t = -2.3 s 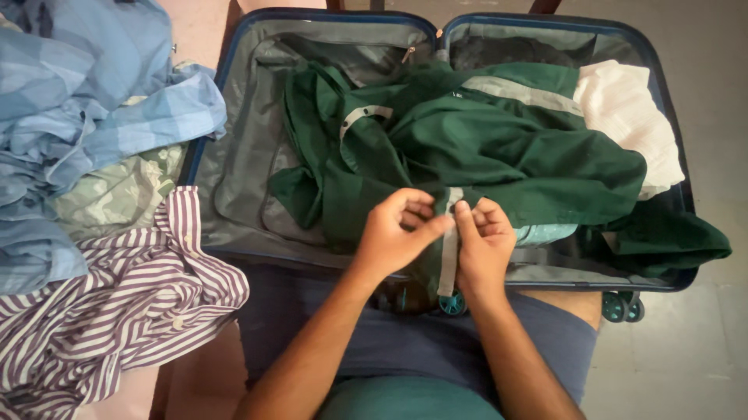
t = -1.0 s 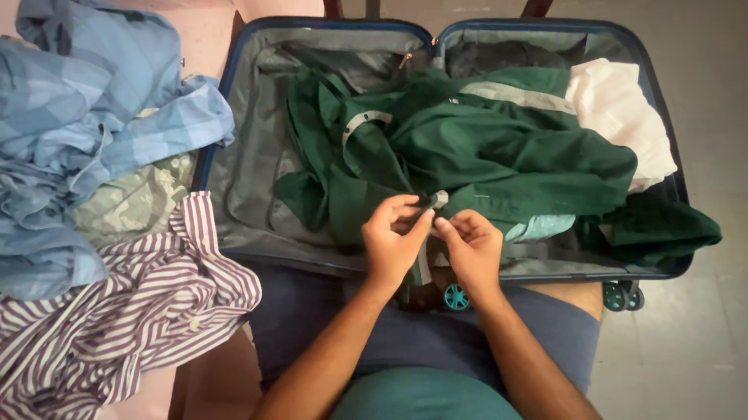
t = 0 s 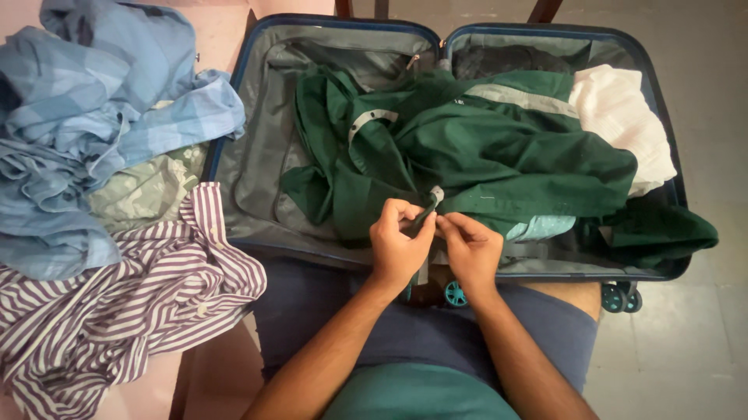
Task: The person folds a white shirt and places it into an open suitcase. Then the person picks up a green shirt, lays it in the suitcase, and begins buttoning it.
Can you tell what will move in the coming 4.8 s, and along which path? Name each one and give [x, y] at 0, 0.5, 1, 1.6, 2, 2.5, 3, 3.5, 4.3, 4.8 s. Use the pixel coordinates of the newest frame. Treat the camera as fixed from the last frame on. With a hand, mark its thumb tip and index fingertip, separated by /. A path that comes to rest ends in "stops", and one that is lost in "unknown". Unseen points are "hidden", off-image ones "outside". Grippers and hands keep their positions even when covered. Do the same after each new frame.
left hand: [432, 213]/[413, 214] [432, 221]/[433, 210] [446, 244]/[475, 229] [453, 231]/[455, 220] [455, 230]/[460, 217] [432, 210]/[418, 205] [414, 204]/[399, 189] [407, 205]/[404, 195] [432, 220]/[424, 203] [438, 250]/[454, 208]
right hand: [443, 220]/[442, 216] [449, 226]/[458, 221] [446, 244]/[456, 237] [461, 230]/[470, 229] [462, 231]/[471, 229] [441, 258]/[440, 254] [473, 245]/[470, 231] [522, 207]/[542, 211] [461, 221]/[485, 210] [445, 220]/[452, 215]

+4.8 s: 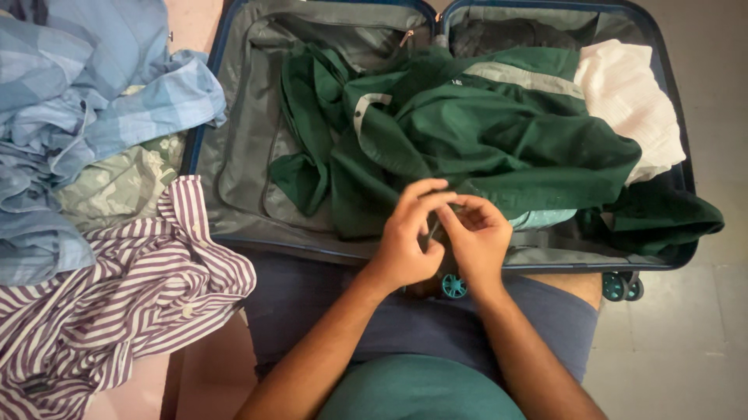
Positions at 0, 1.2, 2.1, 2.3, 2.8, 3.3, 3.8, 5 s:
left hand: [436, 240]/[454, 196] [428, 208]/[426, 189] [452, 214]/[442, 210] [429, 190]/[424, 188] [419, 185]/[414, 178] [423, 192]/[419, 183] [412, 186]/[408, 176] [441, 202]/[431, 198]
right hand: [443, 208]/[450, 201] [454, 221]/[453, 206] [469, 205]/[478, 190] [475, 200]/[488, 184] [462, 205]/[474, 191] [482, 193]/[499, 188] [522, 192]/[539, 195] [461, 208]/[485, 192]

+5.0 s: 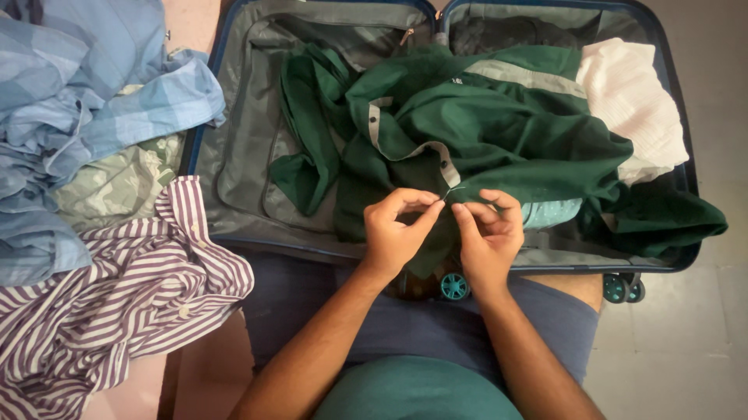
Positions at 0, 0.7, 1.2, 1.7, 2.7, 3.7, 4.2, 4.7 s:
left hand: [440, 203]/[429, 198] [438, 200]/[414, 191] [440, 200]/[412, 199] [437, 204]/[437, 195] [462, 219]/[470, 206] [444, 215]/[446, 188] [438, 190]/[434, 193] [415, 179]/[421, 161]
right hand: [460, 208]/[485, 192] [450, 208]/[473, 194] [454, 206]/[472, 196] [449, 211]/[472, 205] [471, 218]/[487, 229] [462, 221]/[480, 238] [498, 209]/[492, 211] [469, 194]/[475, 185]

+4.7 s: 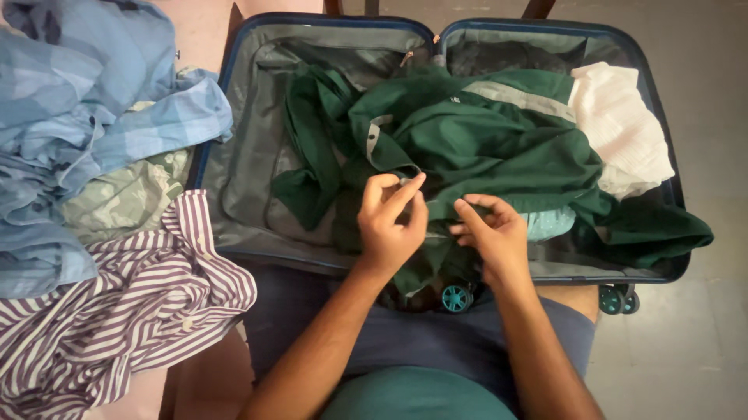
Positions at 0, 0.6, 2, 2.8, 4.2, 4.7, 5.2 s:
left hand: [413, 192]/[419, 175] [414, 185]/[405, 189] [430, 194]/[414, 182] [425, 194]/[421, 185] stops
right hand: [466, 208]/[471, 199] [504, 199]/[495, 217] [503, 173]/[534, 165] [446, 194]/[461, 212] [446, 197]/[454, 201] stops

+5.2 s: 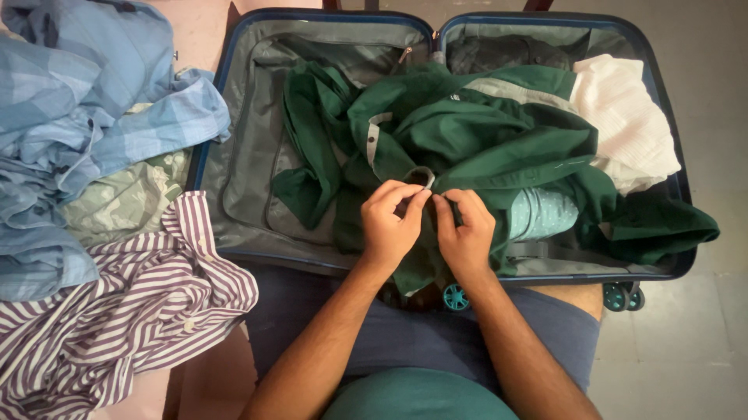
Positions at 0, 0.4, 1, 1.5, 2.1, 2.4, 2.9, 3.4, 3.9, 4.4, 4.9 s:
left hand: [426, 191]/[421, 187] [424, 196]/[426, 191] [436, 216]/[465, 199] [431, 207]/[445, 185] [439, 208]/[447, 197] [436, 211]/[444, 201] [426, 204]/[416, 180] [410, 193]/[402, 164] [409, 191]/[412, 178] [416, 198]/[433, 188] [439, 196]/[431, 197]
right hand: [439, 196]/[446, 196] [434, 199]/[447, 196] [430, 209]/[441, 206] [437, 202]/[443, 193] [443, 205]/[451, 205] [440, 209]/[450, 208] [445, 206]/[454, 208] [434, 217]/[443, 220] [459, 210]/[471, 213] [433, 200]/[440, 185] [445, 202]/[443, 198]

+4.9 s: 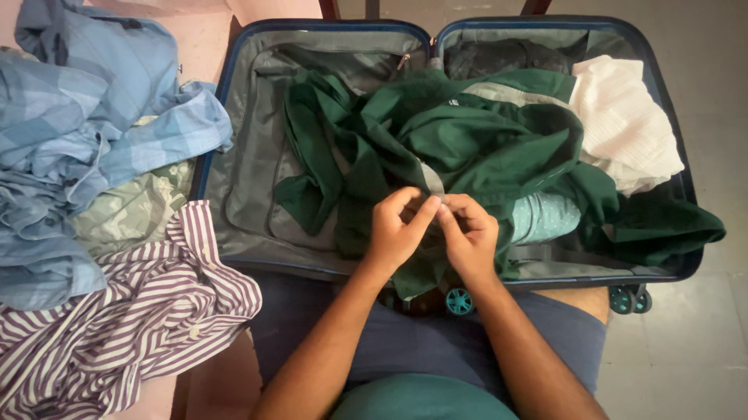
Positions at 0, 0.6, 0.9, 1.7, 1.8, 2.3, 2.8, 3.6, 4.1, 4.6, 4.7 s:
left hand: [434, 200]/[427, 201] [404, 186]/[402, 184] [412, 189]/[408, 187] [410, 189]/[404, 185] [409, 190]/[403, 186] [411, 191]/[403, 186] [409, 190]/[402, 185] [425, 196]/[414, 190] stops
right hand: [441, 205]/[439, 201] [483, 196]/[476, 219] [480, 192]/[484, 208] [472, 199]/[481, 223] [470, 200]/[480, 218] [511, 180]/[512, 206] [493, 186]/[492, 207] [450, 201]/[453, 207] [436, 206]/[444, 208] stops

